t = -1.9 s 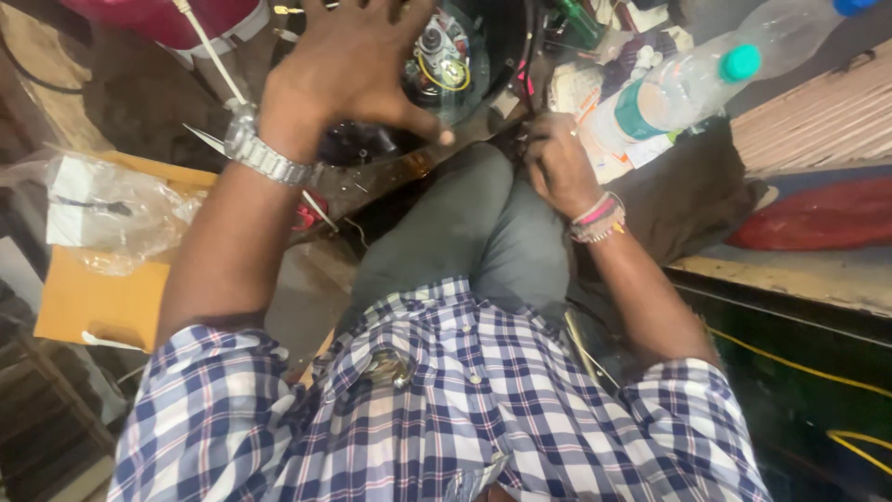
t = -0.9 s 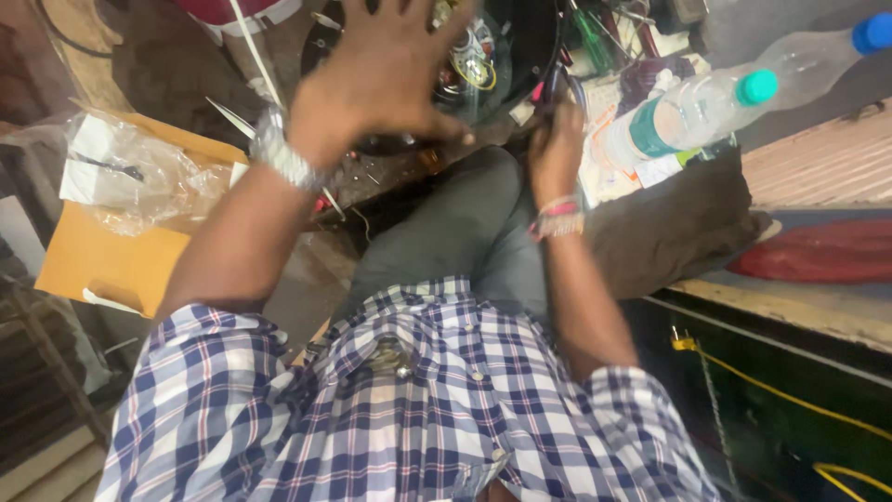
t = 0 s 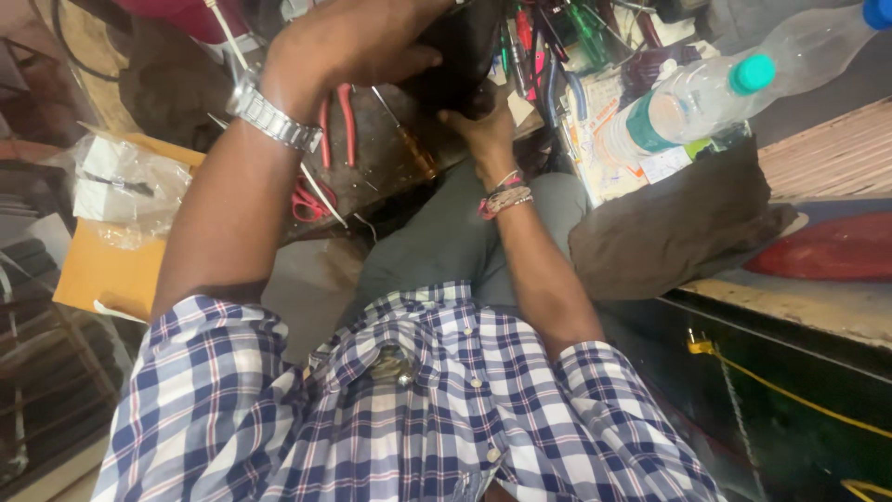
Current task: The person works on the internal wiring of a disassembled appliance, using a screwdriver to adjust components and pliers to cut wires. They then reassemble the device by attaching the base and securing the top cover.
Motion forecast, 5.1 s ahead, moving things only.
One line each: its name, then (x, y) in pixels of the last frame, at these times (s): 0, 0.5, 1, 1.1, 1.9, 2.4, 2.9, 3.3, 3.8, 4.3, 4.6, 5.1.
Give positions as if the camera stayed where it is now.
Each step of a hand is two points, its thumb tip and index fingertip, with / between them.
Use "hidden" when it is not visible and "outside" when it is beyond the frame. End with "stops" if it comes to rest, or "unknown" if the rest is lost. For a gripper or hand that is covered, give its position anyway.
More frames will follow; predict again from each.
black and silver mixer grinder body: (446, 56) (438, 42) (424, 35) (423, 35) (404, 36) (400, 39) (396, 40) (393, 42) (385, 49) stops
left hand: (430, 61)/(445, 11) (412, 57)/outside (390, 52)/outside (387, 52)/outside (367, 54)/(359, 15) (373, 74)/(370, 46) (366, 29)/(353, 3) (388, 10)/outside (373, 23)/outside (388, 14)/outside (402, 22)/outside (418, 44)/outside
right hand: (441, 115)/(474, 76) (448, 112)/(472, 70) (447, 93)/(484, 54) (449, 87)/(482, 53) (433, 91)/(474, 43) (429, 95)/(473, 41) (430, 94)/(471, 39) (428, 94)/(467, 33) (416, 98)/(460, 37) (419, 98)/(459, 39) (425, 99)/(465, 38) (450, 89)/(472, 41)

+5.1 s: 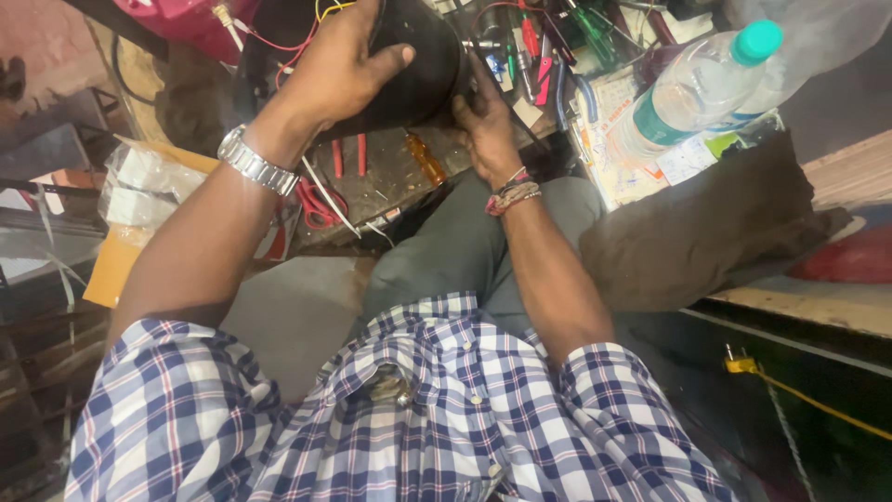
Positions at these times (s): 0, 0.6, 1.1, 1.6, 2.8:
black and silver mixer grinder body: (387, 67) (369, 87) (414, 116) (424, 116) (422, 99)
black cylindrical top cover: (460, 77) (508, 55) (420, 23) (385, 20) outside
left hand: (411, 52)/(396, 9) (306, 10)/outside (338, 63)/(358, 49) (347, 61)/(354, 56) (354, 23)/(346, 3)
right hand: (453, 99)/(476, 55) (515, 66)/outside (434, 7)/outside (423, 38)/outside outside

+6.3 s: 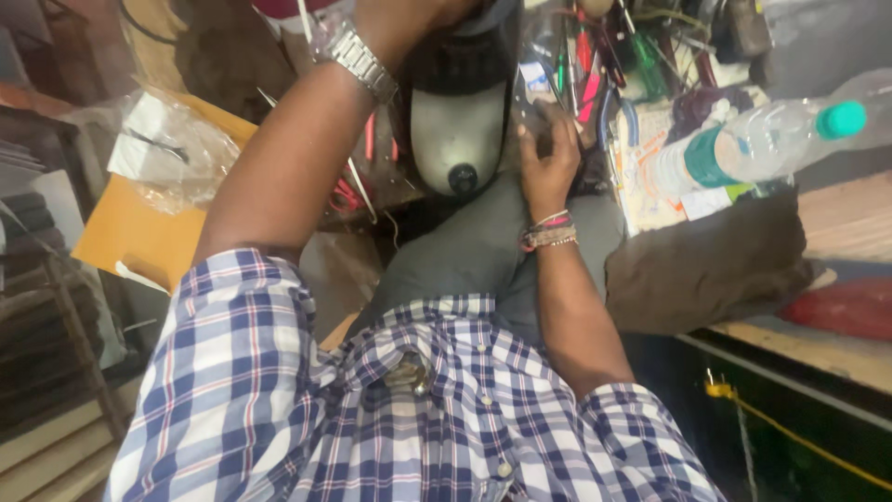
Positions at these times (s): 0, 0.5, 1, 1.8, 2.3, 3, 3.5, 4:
black and silver mixer grinder body: (459, 128) (459, 128) (459, 128) (459, 128) (459, 128) (479, 108) stops
black cylindrical top cover: hidden hidden (473, 6) (238, 78) (255, 123) (232, 143) stops
right hand: (524, 127)/(543, 103) (528, 125)/(546, 101) (528, 125)/(545, 102) (530, 121)/(547, 98) (532, 124)/(550, 100) (475, 136)/(548, 60) stops

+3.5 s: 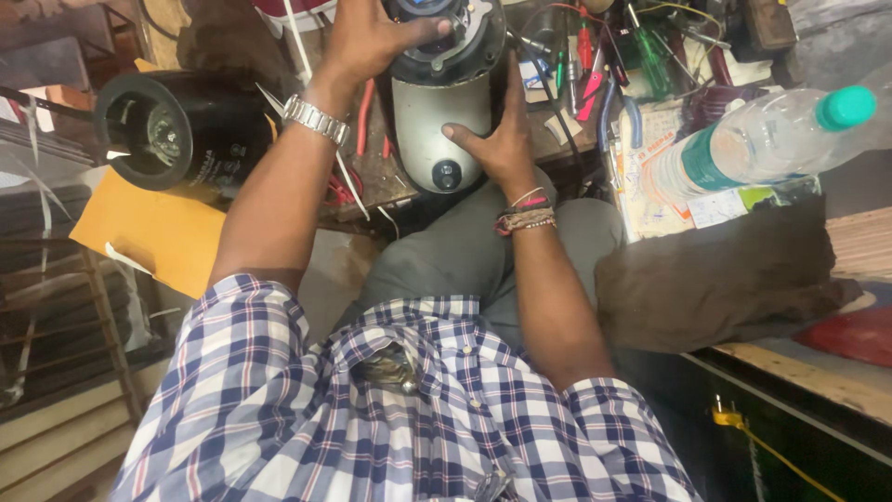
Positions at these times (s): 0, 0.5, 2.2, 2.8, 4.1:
black and silver mixer grinder body: (445, 103) (445, 105) (444, 102) (453, 100) (461, 93)
motor coupler with blue label: (422, 6) (428, 9) (433, 16) outside outside
left hand: (443, 30)/outside (448, 40)/outside (449, 39)/outside (446, 47)/outside (416, 7)/outside
right hand: (446, 131)/(517, 52) (446, 131)/(517, 54) (443, 128)/(519, 56) (478, 65)/(531, 17) (509, 1)/outside

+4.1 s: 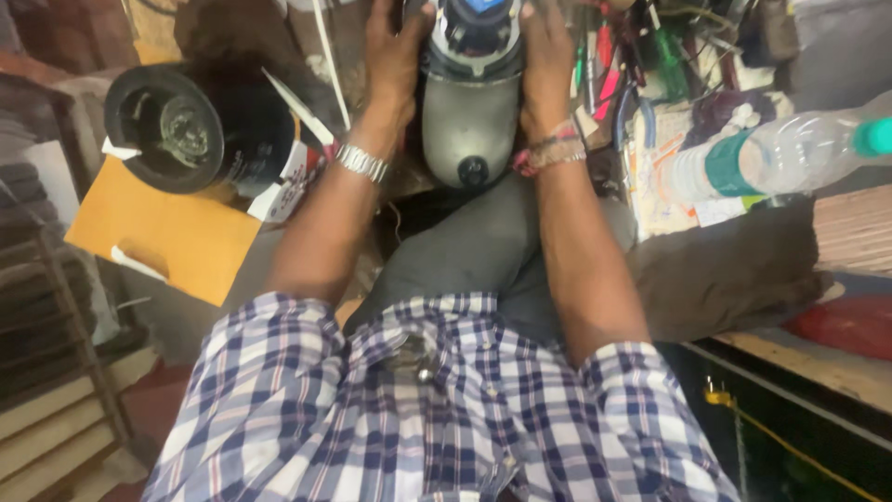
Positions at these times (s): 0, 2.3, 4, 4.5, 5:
black and silver mixer grinder body: (471, 103) (459, 128) stops
black cylindrical top cover: (195, 128) (475, 79) (477, 68) (472, 71) (473, 30)
left hand: (430, 15)/outside (504, 73)/(495, 54) (517, 51)/(492, 36) (518, 54)/(487, 48) outside
right hand: (526, 15)/outside (536, 139)/(572, 106) (525, 142)/(553, 108) (522, 145)/(552, 109) (561, 9)/outside

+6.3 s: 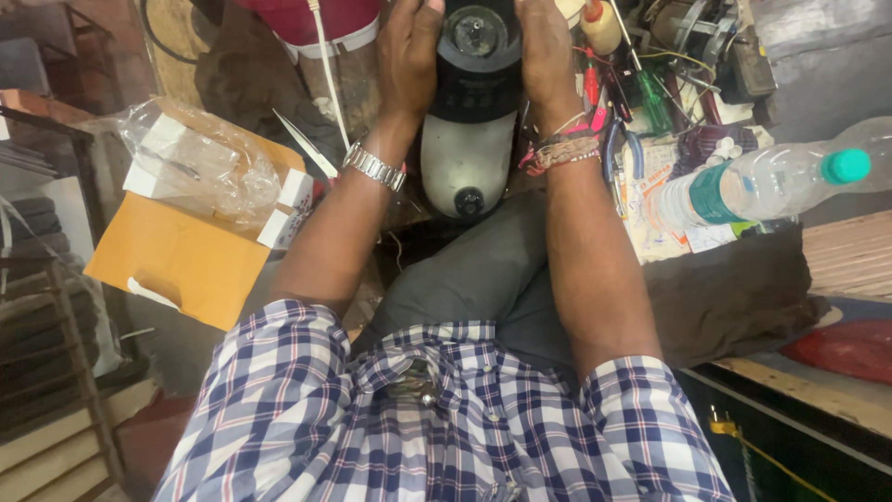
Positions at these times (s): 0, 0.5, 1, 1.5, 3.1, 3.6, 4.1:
black and silver mixer grinder body: (467, 156) (467, 156) (473, 165) (478, 145) hidden hidden (488, 159)
black cylindrical top cover: (477, 56) (478, 61) (483, 70) (657, 72) (621, 88) (616, 89) (607, 81)
motor coupler with blue label: hidden hidden hidden (488, 50) hidden hidden (447, 72)
left hand: (433, 1)/(439, 4) (426, 20)/(423, 9) (473, 131)/(394, 61) (498, 77)/(474, 24) unknown
right hand: (536, 2)/(520, 9) (532, 8)/(536, 19) (535, 86)/(548, 35) (638, 134)/(653, 109) (610, 142)/(625, 117) (606, 142)/(620, 121) (596, 135)/(622, 110)

